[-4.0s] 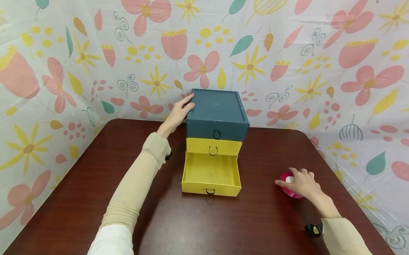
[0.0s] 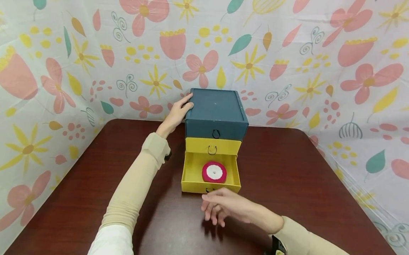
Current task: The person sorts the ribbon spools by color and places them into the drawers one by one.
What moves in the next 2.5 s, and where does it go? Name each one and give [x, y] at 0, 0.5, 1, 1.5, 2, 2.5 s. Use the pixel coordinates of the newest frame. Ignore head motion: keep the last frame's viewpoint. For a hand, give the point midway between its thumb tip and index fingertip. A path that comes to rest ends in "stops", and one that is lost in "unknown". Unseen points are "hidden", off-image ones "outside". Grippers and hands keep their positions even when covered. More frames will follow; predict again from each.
yellow drawer with black loop handle: [211, 177] [211, 177] [211, 175] [212, 173] [211, 168] [212, 164]
right hand: [209, 205] [209, 192] [208, 192] [209, 187] [210, 181] [211, 174]

